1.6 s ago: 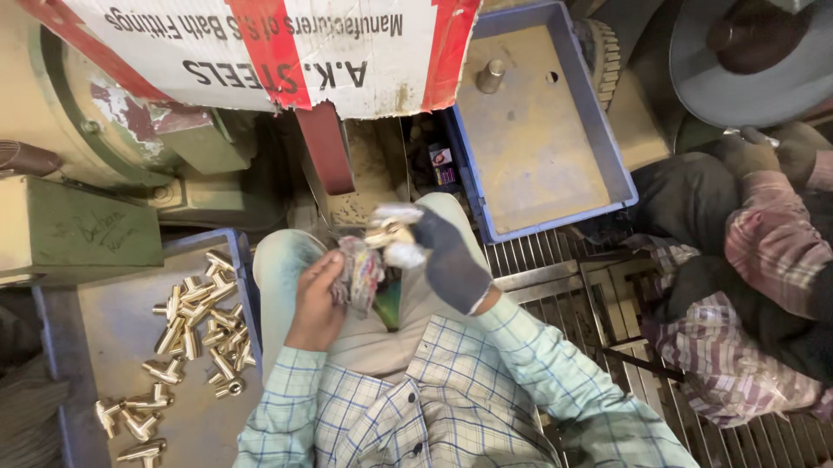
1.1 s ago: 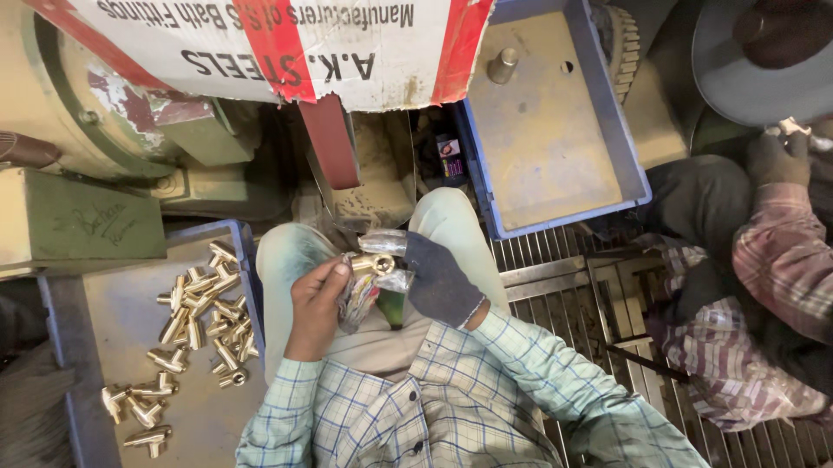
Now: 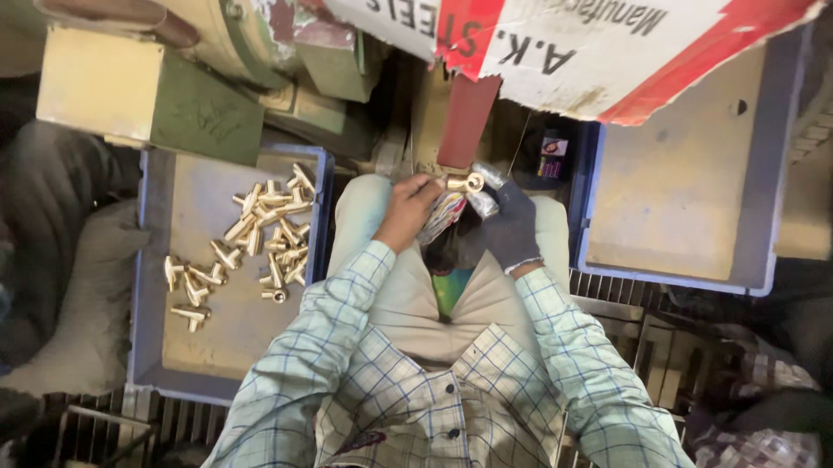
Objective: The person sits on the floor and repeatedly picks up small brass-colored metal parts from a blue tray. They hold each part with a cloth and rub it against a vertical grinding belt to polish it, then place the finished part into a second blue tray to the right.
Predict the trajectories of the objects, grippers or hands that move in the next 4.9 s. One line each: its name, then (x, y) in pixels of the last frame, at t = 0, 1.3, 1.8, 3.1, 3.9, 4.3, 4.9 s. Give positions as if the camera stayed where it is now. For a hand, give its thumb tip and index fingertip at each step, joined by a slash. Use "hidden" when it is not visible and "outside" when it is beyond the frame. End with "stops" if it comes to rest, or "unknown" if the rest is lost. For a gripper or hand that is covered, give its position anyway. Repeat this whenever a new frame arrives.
multicolored cloth rag: (442, 216) (439, 204) (428, 267) (435, 198) (440, 197) (435, 265) (431, 281)
brass T-shaped fitting: (466, 183) (463, 175) (465, 249) (455, 165) (462, 168) (467, 225) (460, 251)
left hand: (440, 185)/(444, 191) (437, 175)/(446, 182) (442, 247)/(443, 224) (437, 167)/(446, 170) (439, 165)/(445, 170) (431, 239)/(434, 222) (445, 256)/(443, 233)
right hand: (473, 196)/(479, 171) (481, 164)/(475, 169) (478, 256)/(479, 223) (468, 176)/(477, 157) (476, 169)/(473, 161) (467, 258)/(486, 195) (456, 283)/(479, 232)

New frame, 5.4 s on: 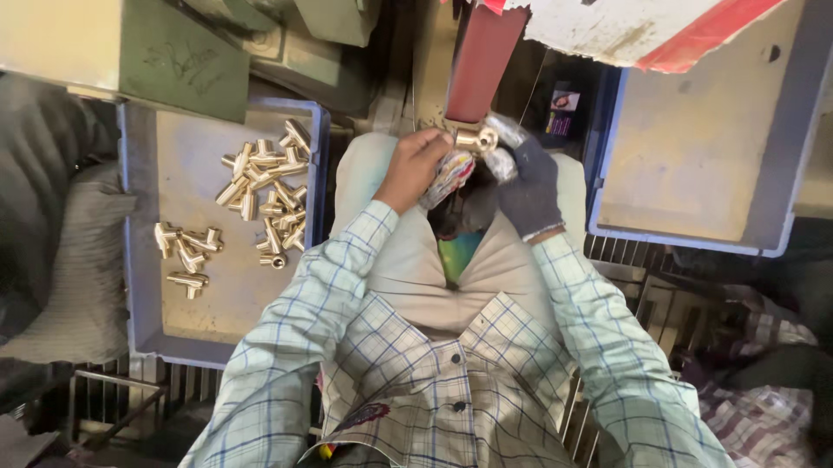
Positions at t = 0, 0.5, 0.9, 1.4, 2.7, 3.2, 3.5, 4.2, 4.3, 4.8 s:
multicolored cloth rag: (449, 175) (445, 165) (444, 170) (443, 230) (441, 165) (443, 211) (442, 220) (440, 171) (440, 170) (438, 191)
brass T-shaped fitting: (476, 139) (469, 141) (472, 133) (475, 211) (465, 136) (479, 187) (477, 192) (464, 145) (465, 146) (467, 155)
left hand: (448, 139)/(452, 151) (446, 128)/(456, 132) (445, 130)/(453, 139) (445, 200)/(450, 189) (441, 127)/(450, 139) (455, 191)/(450, 172) (444, 185)/(450, 179) (440, 135)/(449, 138) (440, 135)/(449, 137) (439, 153)/(447, 154)
right hand: (491, 151)/(495, 123) (494, 128)/(486, 125) (492, 129)/(480, 133) (483, 227)/(493, 185) (488, 146)/(483, 138) (504, 164)/(484, 182) (477, 210)/(496, 169) (483, 137)/(482, 125) (491, 143)/(482, 134) (485, 139)/(474, 152)

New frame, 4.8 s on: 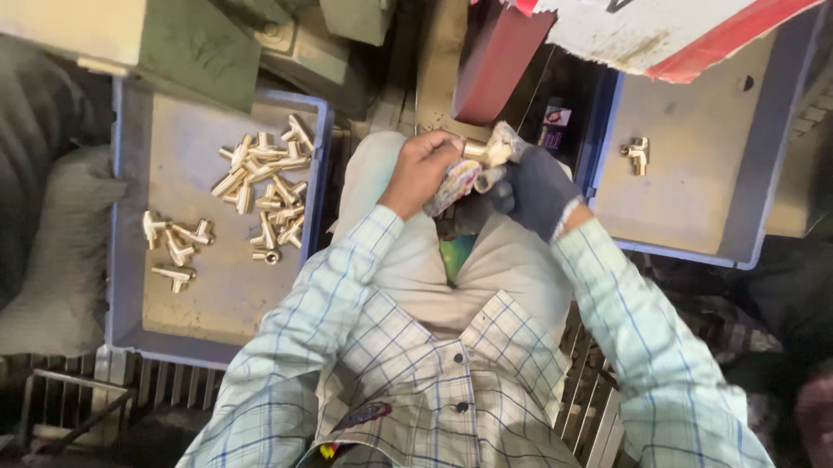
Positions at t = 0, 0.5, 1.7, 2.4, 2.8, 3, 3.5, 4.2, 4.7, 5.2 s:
multicolored cloth rag: (454, 186) (399, 220) (384, 157) (404, 154) (404, 164) (404, 169) (401, 179) (461, 242) (462, 188) (456, 175)
brass T-shaped fitting: (485, 152) (477, 229) hidden hidden hidden hidden hidden hidden hidden hidden
brass T-shaped fitting: (636, 153) (636, 153) (636, 153) (615, 185) (604, 201) (618, 207) (605, 226) (496, 210) (488, 161) (473, 150)
left hand: (458, 148)/(465, 151) (375, 193)/(401, 184) (374, 150)/(382, 143) (395, 132)/(403, 132) (397, 143)/(402, 142) (395, 147)/(402, 149) (380, 159)/(408, 154) (462, 210)/(472, 199) (469, 157)/(471, 161) (456, 142)/(464, 146)
right hand: (504, 137)/(492, 149) (459, 251)/(463, 200) (575, 178)/(576, 158) (642, 165)/(654, 142) (611, 203)/(625, 199) (620, 206)/(636, 208) (654, 231)/(606, 214) (493, 237)/(513, 194) (504, 172)/(514, 143) (490, 153)/(495, 136)

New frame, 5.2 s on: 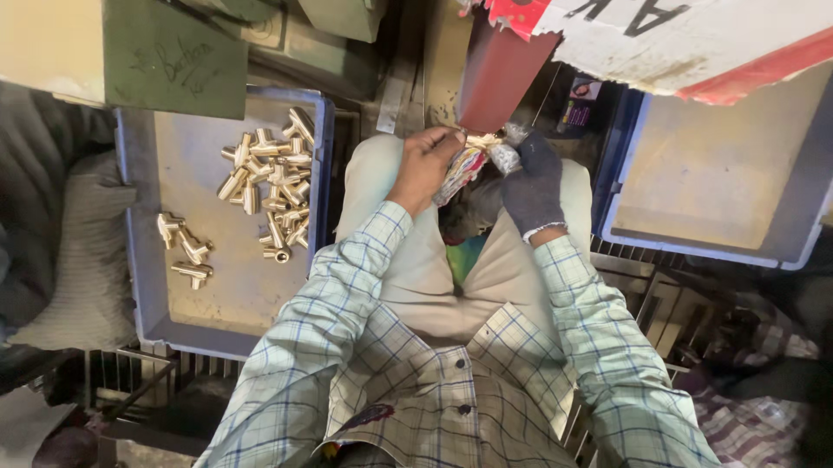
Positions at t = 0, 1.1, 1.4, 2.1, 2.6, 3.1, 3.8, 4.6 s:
multicolored cloth rag: (461, 173) (446, 259) (461, 213) (460, 174) (456, 171) (463, 185) (459, 310) (444, 273)
brass T-shaped fitting: (483, 140) (484, 274) (498, 204) (485, 143) (479, 144) (490, 163) (525, 336) (494, 302)
left hand: (461, 137)/(470, 141) (464, 245)/(466, 215) (464, 175)/(475, 175) (461, 138)/(468, 141) (459, 133)/(468, 142) (465, 149)/(469, 150) (448, 282)/(462, 260) (435, 252)/(452, 232)
right hand: (498, 150)/(503, 131) (509, 260)/(513, 227) (513, 208)/(517, 176) (498, 150)/(507, 137) (505, 154)/(501, 140) (522, 133)/(507, 155) (506, 290)/(530, 266) (499, 272)/(506, 245)

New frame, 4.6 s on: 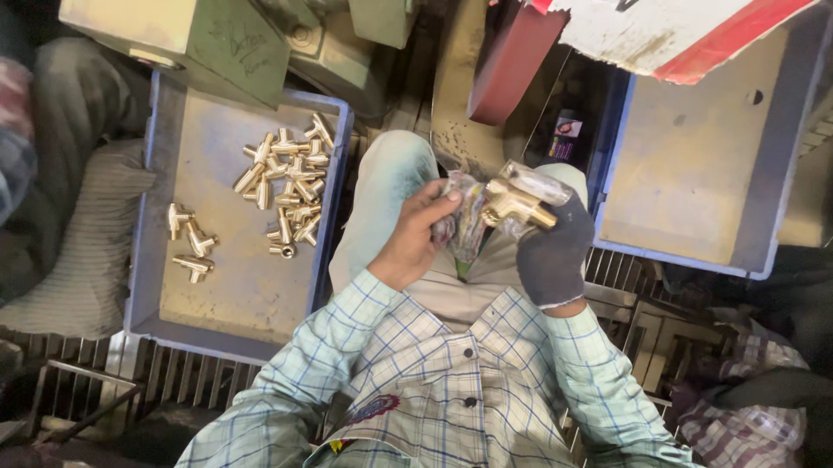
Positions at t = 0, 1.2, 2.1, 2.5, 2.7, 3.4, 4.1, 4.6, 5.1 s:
multicolored cloth rag: (461, 218) (432, 193) (453, 186) (461, 183) (471, 198) (474, 167) (480, 193) (474, 166) (464, 171)
brass T-shaped fitting: (517, 204) (526, 215) (483, 207) (501, 198) (507, 178) (494, 129) (518, 161) (499, 127) (494, 130)
left hand: (455, 195)/(468, 184) (420, 181)/(430, 165) (475, 214)/(458, 170) (472, 195)/(470, 166) (485, 186)/(487, 170) (476, 134)/(482, 137) (488, 174)/(497, 164) (481, 137)/(486, 136) (471, 145)/(477, 149)
right hand: (513, 205)/(522, 174) (504, 232)/(504, 199) (494, 235)/(492, 206) (503, 220)/(519, 188) (517, 197)/(530, 166) (506, 131)/(511, 123) (527, 178)/(542, 147) (509, 134)/(516, 119) (518, 122)/(508, 142)

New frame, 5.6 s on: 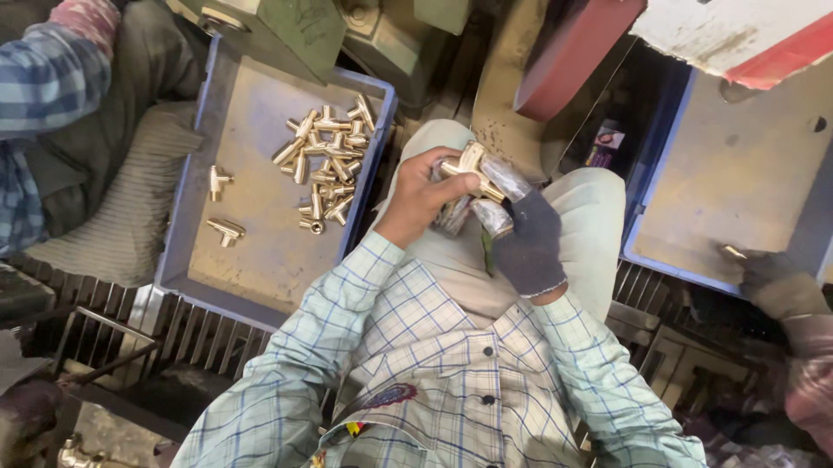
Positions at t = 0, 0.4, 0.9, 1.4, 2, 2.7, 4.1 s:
multicolored cloth rag: (453, 208) (358, 178) (399, 116) (443, 135) (439, 126) (510, 210) (506, 151)
brass T-shaped fitting: (471, 172) (361, 143) hidden hidden hidden hidden hidden
brass T-shaped fitting: hidden (748, 233) (748, 233) (745, 222) (736, 208) (560, 182) (531, 134)
left hand: (474, 178)/(474, 162) (342, 137)/(350, 139) (371, 94)/(403, 98) (429, 101)/(443, 107) (416, 107)/(440, 100) (511, 169)/(535, 180) (513, 117)/(519, 124)
right hand: (481, 201)/(493, 165) (588, 182)/(605, 153) (713, 230)/(729, 221) (732, 214)/(740, 224) (776, 206)/(753, 191) (559, 202)/(582, 154) (554, 133)/(555, 128)

